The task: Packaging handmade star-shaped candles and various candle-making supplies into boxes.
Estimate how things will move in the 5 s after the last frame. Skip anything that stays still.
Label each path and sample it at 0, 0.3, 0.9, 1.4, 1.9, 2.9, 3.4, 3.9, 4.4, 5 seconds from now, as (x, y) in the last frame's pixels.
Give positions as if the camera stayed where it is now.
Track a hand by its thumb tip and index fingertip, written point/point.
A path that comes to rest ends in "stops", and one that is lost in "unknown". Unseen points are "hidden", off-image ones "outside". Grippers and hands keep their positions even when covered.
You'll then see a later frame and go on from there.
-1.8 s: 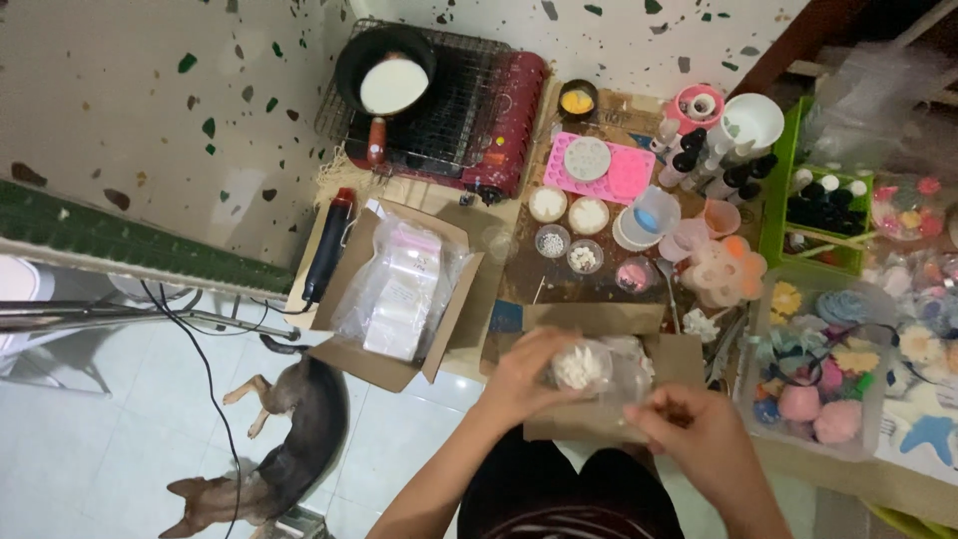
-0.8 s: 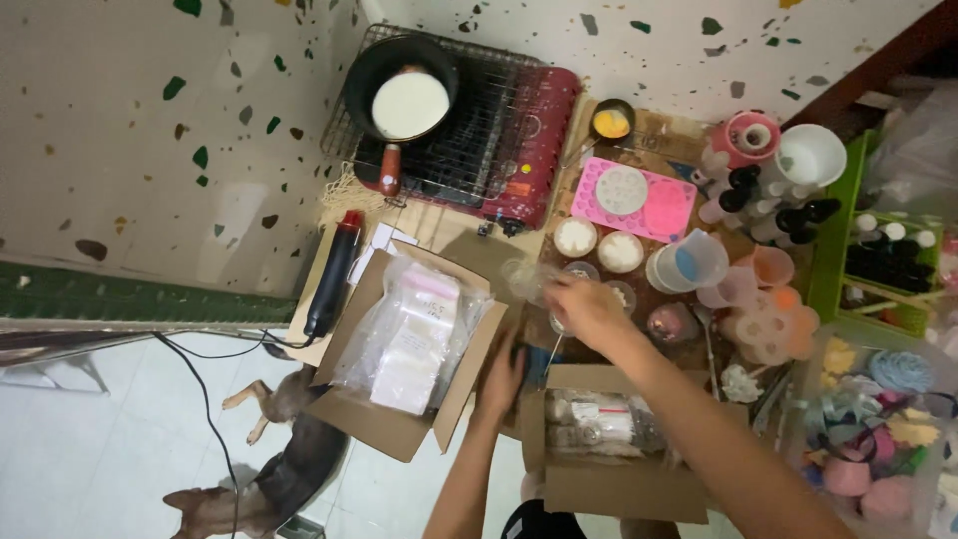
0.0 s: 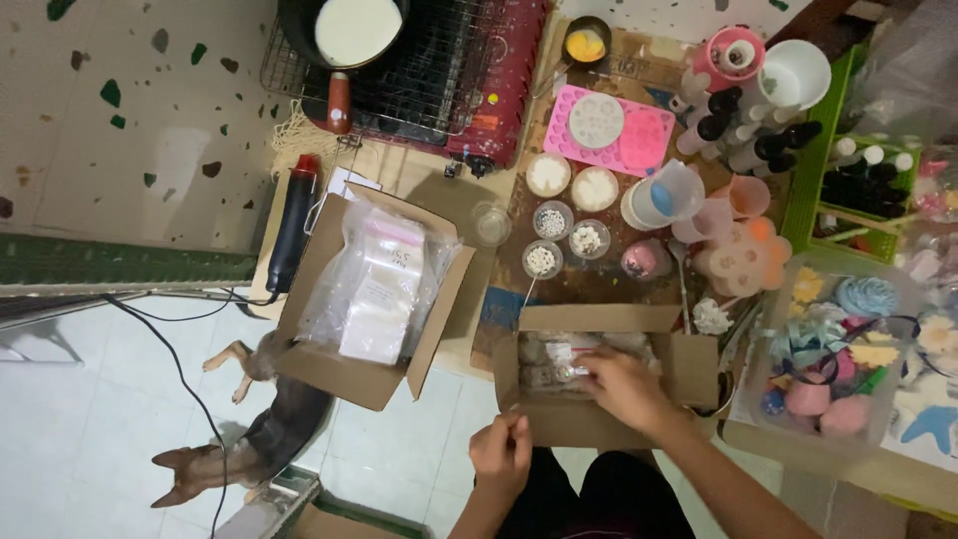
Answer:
tiny clear jar of metallic beads: hidden hidden (666, 413) (685, 433) (697, 439) (689, 389) (675, 378) (658, 352) (655, 262) (581, 274)
tiny clear jar lid: hidden hidden (663, 405) (681, 421) (695, 426) (703, 450) (700, 442) (675, 415) hidden hidden
left hand: (521, 418)/(519, 421) (514, 408)/(511, 403) (634, 424)/(641, 389) (656, 418)/(685, 389) (657, 404)/(689, 382) (643, 355)/(673, 352) (632, 346)/(667, 342) (624, 324)/(658, 330) (631, 432)/(609, 389) (555, 430)/(565, 403)
right hand: (580, 381)/(576, 365) (574, 380)/(564, 368) (668, 427)/(688, 411) (691, 473)/(769, 455) (688, 482)/(745, 459) (685, 424)/(715, 364) (707, 416)/(752, 354) (677, 371)/(690, 322) (650, 275)/(647, 242) (592, 281)/(583, 273)

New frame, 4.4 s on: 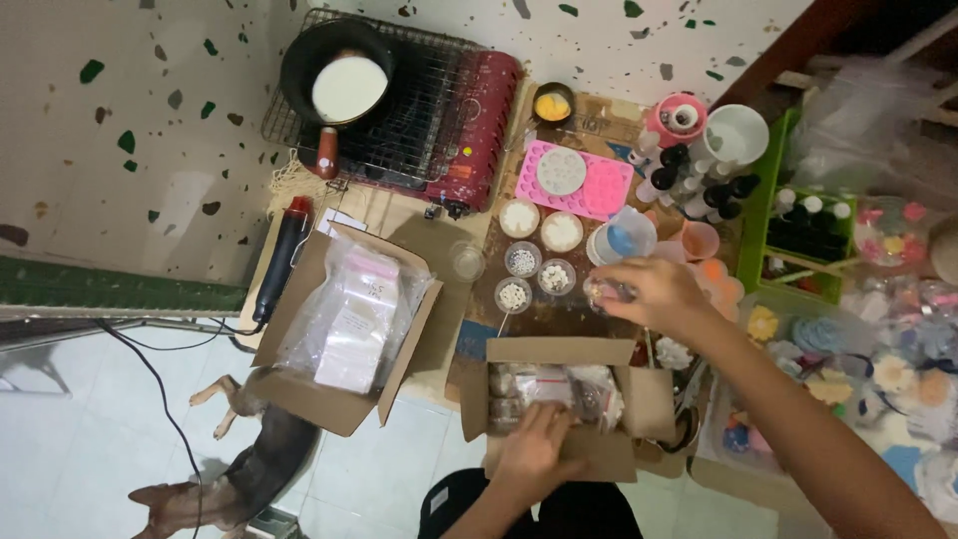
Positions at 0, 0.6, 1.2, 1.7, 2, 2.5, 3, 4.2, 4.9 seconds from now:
tiny clear jar of metallic beads: (602, 290) (551, 305) (549, 308) stops
zip bag of small white pearls: hidden hidden hidden hidden (577, 385) (573, 404) (575, 402) (568, 523) (578, 531)
small cardboard box of bagged supplies: (557, 400) (538, 400) (532, 401) (535, 389) (536, 391) (532, 398) stops
left hand: (589, 456)/(570, 414) (520, 455)/(530, 428) (509, 459)/(521, 443) (519, 449)/(534, 421) (522, 450)/(535, 423) (509, 457)/(526, 435) (519, 464)/(528, 444) (573, 493)/(573, 508) (577, 500)/(581, 514)
right hand: (600, 303)/(597, 273) (562, 312)/(554, 305) (481, 277)/(468, 261) (551, 311)/(539, 299) (601, 420)/(584, 403) (579, 407)/(584, 394) (593, 417)/(595, 405) (577, 510)/(573, 505) (591, 514)/(594, 515)

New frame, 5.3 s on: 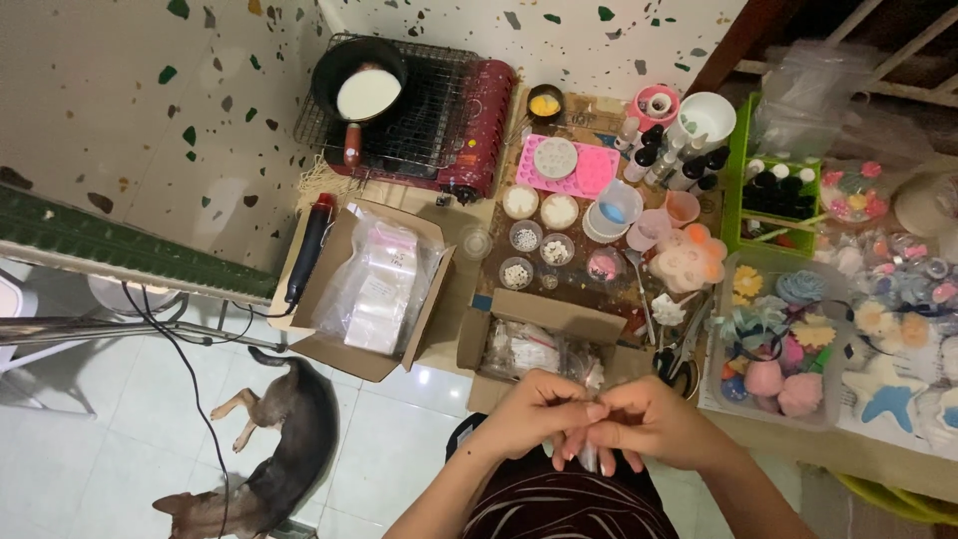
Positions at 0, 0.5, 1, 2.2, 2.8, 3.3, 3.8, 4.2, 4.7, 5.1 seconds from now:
zip bag of small white pearls: (588, 445) (590, 424) (588, 416) (599, 384) (585, 346) (549, 229) (541, 232) (545, 233) (546, 235) (541, 225)
left hand: (594, 406)/(588, 432) (590, 394)/(588, 404) (589, 379)/(592, 390) (586, 387)/(589, 390) (577, 309)/(565, 311) (453, 309)/(449, 333) (465, 344)/(463, 358) (469, 339)/(466, 354) (488, 326)/(483, 342) (504, 319)/(500, 335)
right hand: (590, 431)/(583, 438) (590, 418)/(582, 425) (590, 411)/(597, 413) (630, 381)/(632, 381) (573, 353)/(568, 316) (540, 230)/(548, 220) (535, 235)/(548, 226) (538, 238)/(553, 229) (539, 237)/(554, 229) (537, 229)/(547, 221)

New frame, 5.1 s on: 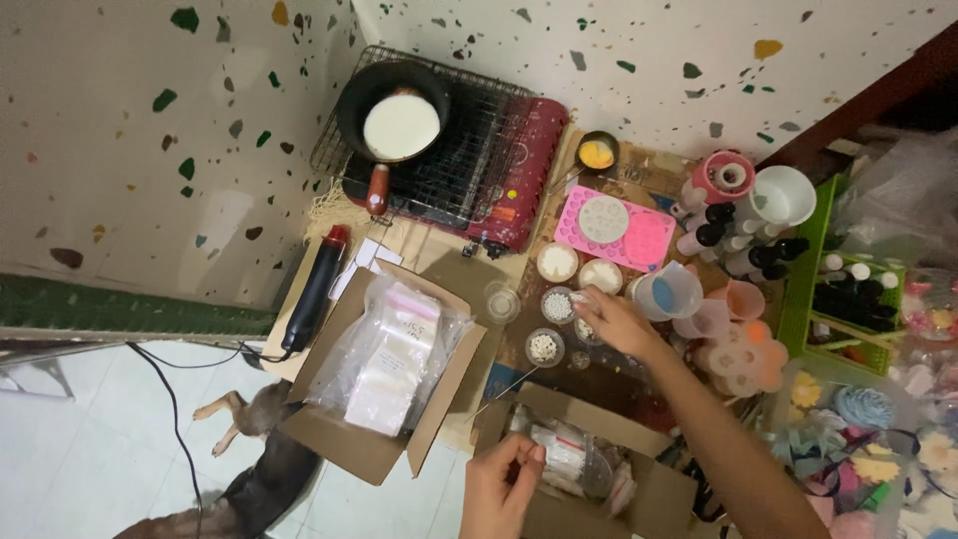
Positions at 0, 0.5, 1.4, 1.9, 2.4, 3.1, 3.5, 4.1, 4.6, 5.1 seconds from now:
zip bag of small white pearls: (581, 302) (671, 396) outside outside outside outside (607, 477) hidden hidden hidden
zip bag of white wax pieces: hidden hidden hidden hidden hidden hidden hidden (662, 485) (653, 496) outside
left hand: (539, 449)/(532, 467) (635, 441)/(627, 394) (697, 531)/(695, 514) outside outside outside (550, 453)/(548, 448) (597, 472)/(603, 446) (642, 523)/(633, 485) outside
right hand: (576, 308)/(586, 295) (664, 401)/(664, 357) outside outside outside outside (627, 509)/(612, 494) (704, 502)/(697, 502) (699, 533)/(710, 536) outside

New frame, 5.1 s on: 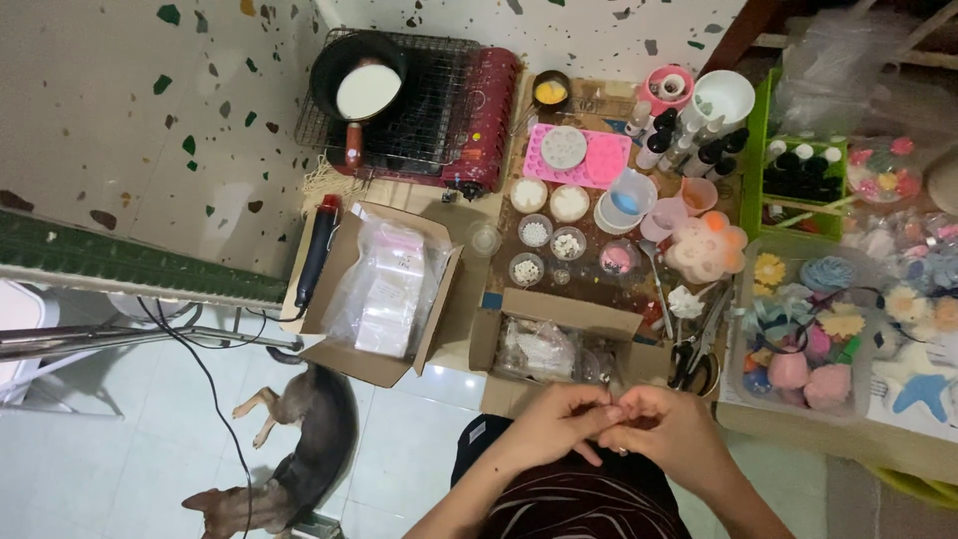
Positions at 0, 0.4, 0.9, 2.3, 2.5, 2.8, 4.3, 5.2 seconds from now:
zip bag of white wax pieces: (606, 424) (609, 394) (625, 376) (581, 244) (582, 243) (583, 243) (673, 313) (575, 409)
left hand: (614, 411)/(618, 420) (604, 411)/(606, 414) (607, 363)/(605, 376) (476, 387)/(486, 403) (480, 381)/(489, 398) (501, 387)/(506, 404) (617, 352)/(618, 305) (569, 401)/(569, 373)
right hand: (609, 430)/(616, 423) (642, 398)/(646, 396) (611, 413)/(611, 342) (578, 265)/(578, 227) (581, 262)/(583, 226) (580, 260)/(584, 224) (657, 325)/(684, 276) (636, 344)/(624, 342)

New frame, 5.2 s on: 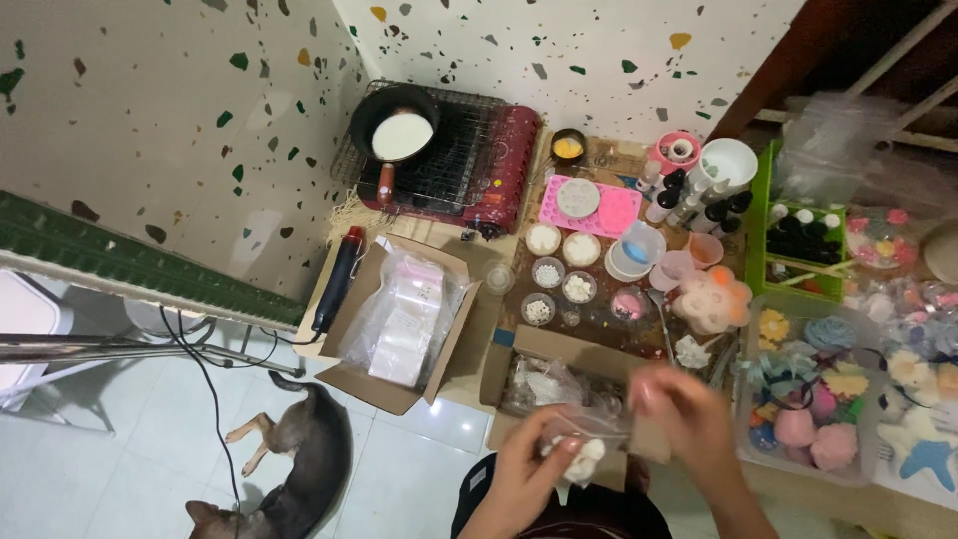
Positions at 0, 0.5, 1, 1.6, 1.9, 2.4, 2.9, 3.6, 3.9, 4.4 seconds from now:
zip bag of white wax pieces: (584, 452) (559, 469) (544, 480) (599, 414) (645, 412) (640, 387) (606, 408) hidden hidden hidden
zip bag of cream beads: hidden hidden hidden hidden hidden hidden hidden (564, 410) (570, 414) (585, 452)
right hand: (645, 393)/(632, 390) (545, 282)/(557, 278) (558, 283)/(571, 288) (630, 389)/(625, 374) (675, 401)/(677, 391) (659, 390)/(662, 376) (629, 407)/(633, 395) (588, 415)/(585, 414) (596, 419)/(594, 416) (599, 447)/(604, 449)

